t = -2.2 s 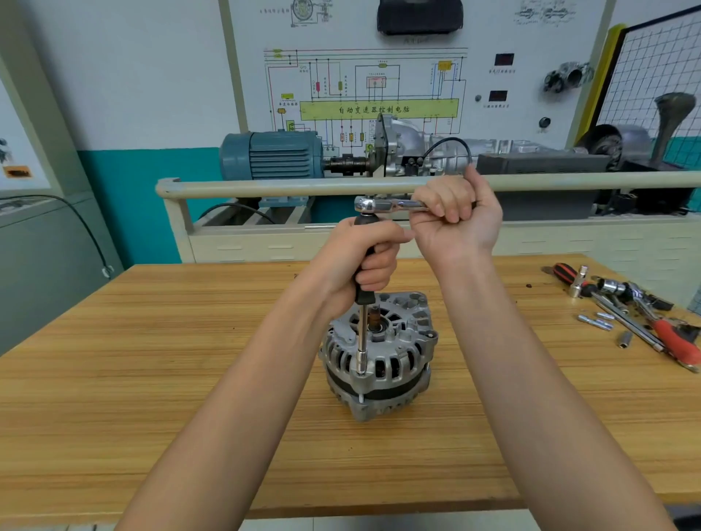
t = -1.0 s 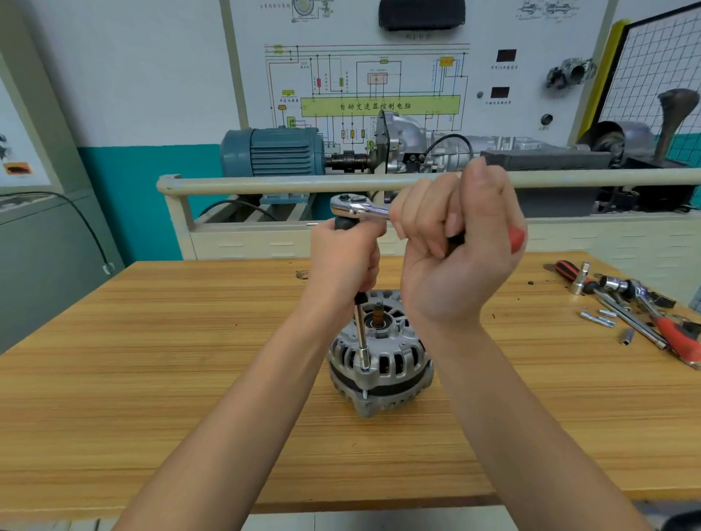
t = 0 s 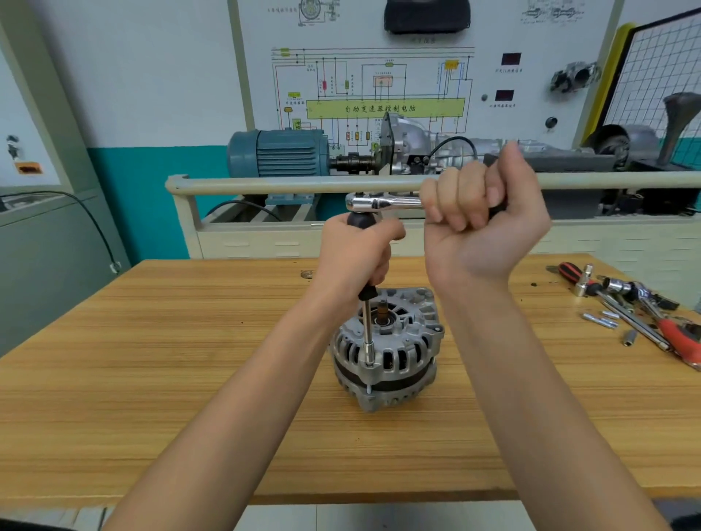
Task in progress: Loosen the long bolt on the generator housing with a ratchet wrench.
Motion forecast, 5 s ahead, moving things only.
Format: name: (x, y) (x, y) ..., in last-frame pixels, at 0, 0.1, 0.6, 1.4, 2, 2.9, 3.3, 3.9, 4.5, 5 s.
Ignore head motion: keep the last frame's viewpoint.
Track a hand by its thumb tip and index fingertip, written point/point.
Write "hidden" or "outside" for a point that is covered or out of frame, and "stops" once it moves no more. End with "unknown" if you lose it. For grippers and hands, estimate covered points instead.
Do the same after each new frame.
left hand: (398, 236)/(373, 239) (410, 239)/(381, 248) (391, 232)/(373, 237) (396, 232)/(377, 233) (417, 231)/(380, 249) (404, 230)/(378, 245) (404, 235)/(378, 238) (396, 229)/(378, 233) (406, 225)/(378, 240) (415, 240)/(376, 250)
right hand: (488, 143)/(490, 203) (474, 150)/(491, 194) (477, 157)/(478, 207) (495, 161)/(494, 211) (478, 161)/(497, 201) (492, 160)/(505, 206) (499, 150)/(498, 213) (476, 164)/(482, 200) (486, 156)/(502, 198) (470, 142)/(493, 189)

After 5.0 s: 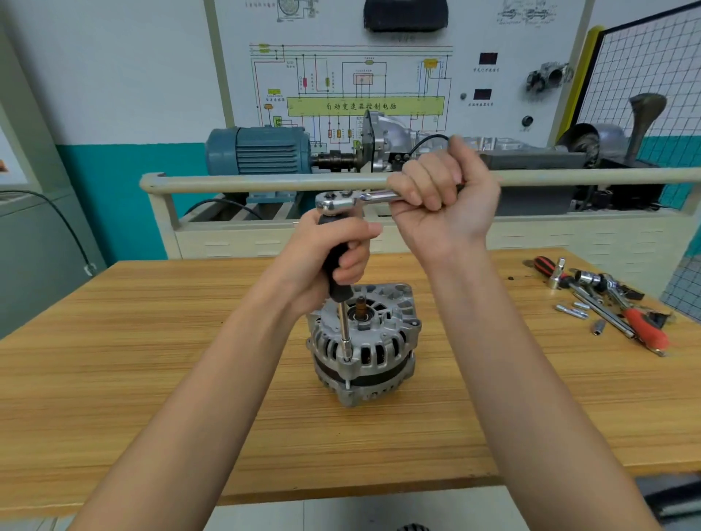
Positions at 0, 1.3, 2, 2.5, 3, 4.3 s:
ratchet wrench with black-handled socket extension: (342, 201) (346, 198) (346, 198) (352, 198) (346, 197) (355, 196)
left hand: (387, 235)/(349, 245) (364, 226)/(346, 228) (374, 227)/(348, 235) (392, 231)/(363, 242) (365, 225)/(350, 228) (392, 230)/(352, 243)
right hand: (440, 139)/(461, 184) (447, 153)/(450, 200) (459, 143)/(459, 191) (444, 147)/(462, 189) (417, 153)/(419, 195) (447, 155)/(465, 193)

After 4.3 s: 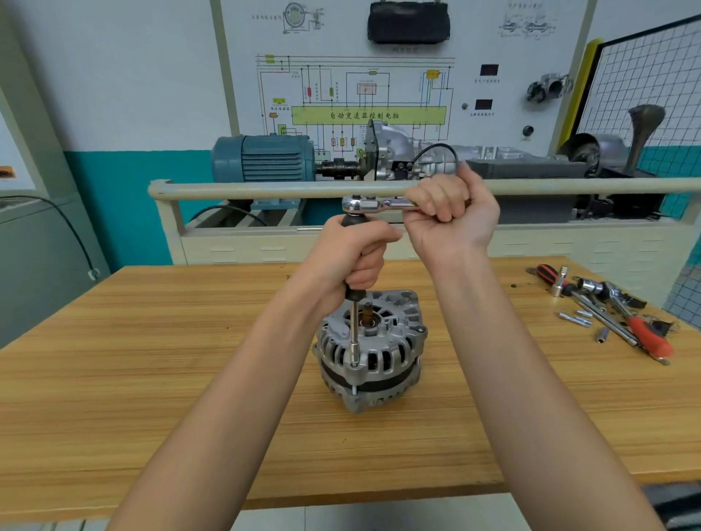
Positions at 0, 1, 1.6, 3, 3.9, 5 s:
left hand: (400, 238)/(362, 251) (381, 230)/(359, 233) (400, 237)/(360, 254) (396, 231)/(367, 242) (403, 238)/(364, 248) (379, 229)/(362, 236)
right hand: (453, 166)/(472, 203) (466, 157)/(469, 208) (454, 164)/(468, 202) (452, 154)/(468, 196) (447, 160)/(468, 200) (470, 159)/(471, 207)

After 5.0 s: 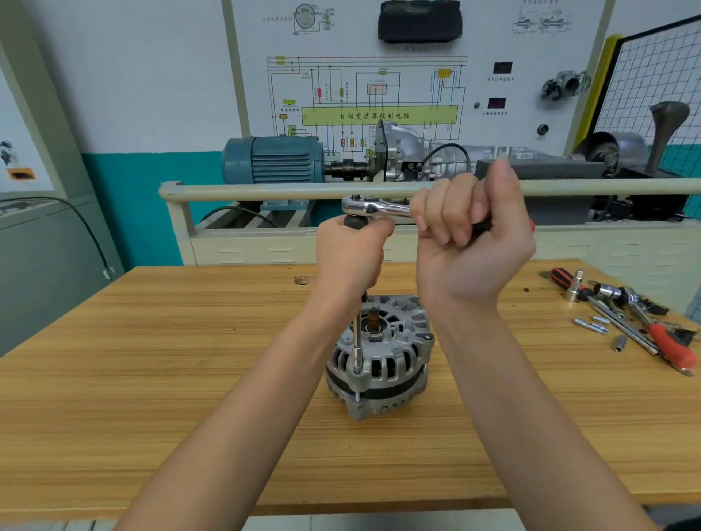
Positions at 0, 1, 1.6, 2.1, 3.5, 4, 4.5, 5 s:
left hand: (385, 232)/(367, 241) (388, 245)/(363, 249) (380, 240)/(358, 243) (398, 242)/(363, 253) (403, 246)/(367, 263) (383, 235)/(358, 240) (392, 238)/(355, 253) (390, 244)/(359, 256)
right hand: (479, 162)/(480, 212) (470, 145)/(470, 208) (452, 166)/(461, 203) (455, 159)/(475, 199) (459, 153)/(478, 198) (438, 162)/(443, 198) (464, 158)/(477, 200) (459, 148)/(472, 197)

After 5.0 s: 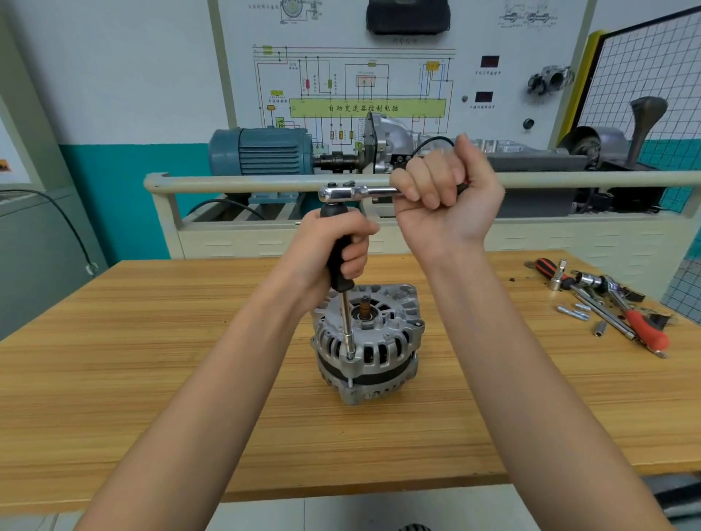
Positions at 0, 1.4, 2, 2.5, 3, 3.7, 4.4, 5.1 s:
right hand: (448, 136)/(461, 183) (462, 130)/(463, 185) (458, 150)/(461, 184) (458, 148)/(471, 189) (452, 140)/(470, 181) (462, 131)/(472, 181) (462, 129)/(467, 178) (449, 145)/(456, 182)

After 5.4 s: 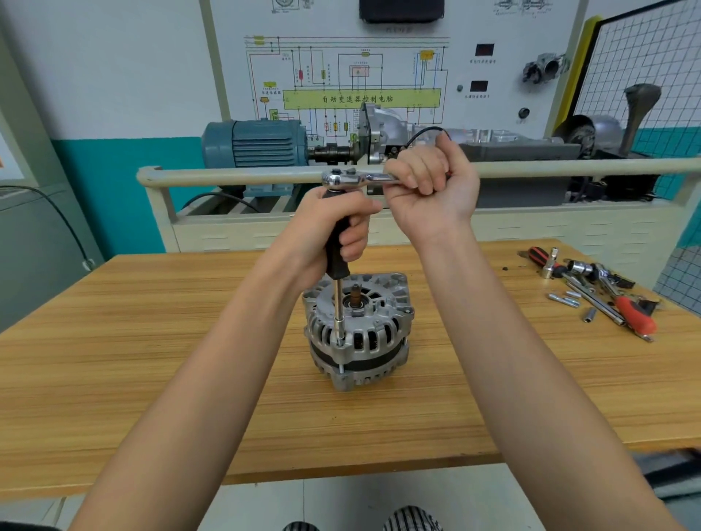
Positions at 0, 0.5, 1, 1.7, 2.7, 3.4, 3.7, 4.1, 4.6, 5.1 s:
ratchet wrench with black-handled socket extension: (346, 178) (337, 178) (337, 179) (343, 179) (338, 180) (336, 180) (336, 178) (330, 180) (341, 180) (336, 177)
left hand: (382, 208)/(348, 224) (362, 207)/(340, 209) (367, 208)/(337, 220) (370, 209)/(341, 222) (362, 198)/(340, 213) (358, 203)/(338, 211) (373, 211)/(340, 222) (354, 206)/(332, 213) (380, 210)/(340, 225) (364, 210)/(340, 209)
right hand: (436, 135)/(453, 173) (440, 121)/(442, 167) (447, 131)/(454, 177) (446, 132)/(460, 174) (432, 132)/(436, 166) (435, 130)/(441, 169) (434, 120)/(451, 163) (424, 127)/(430, 169) (434, 129)/(451, 171) (429, 118)/(431, 163)

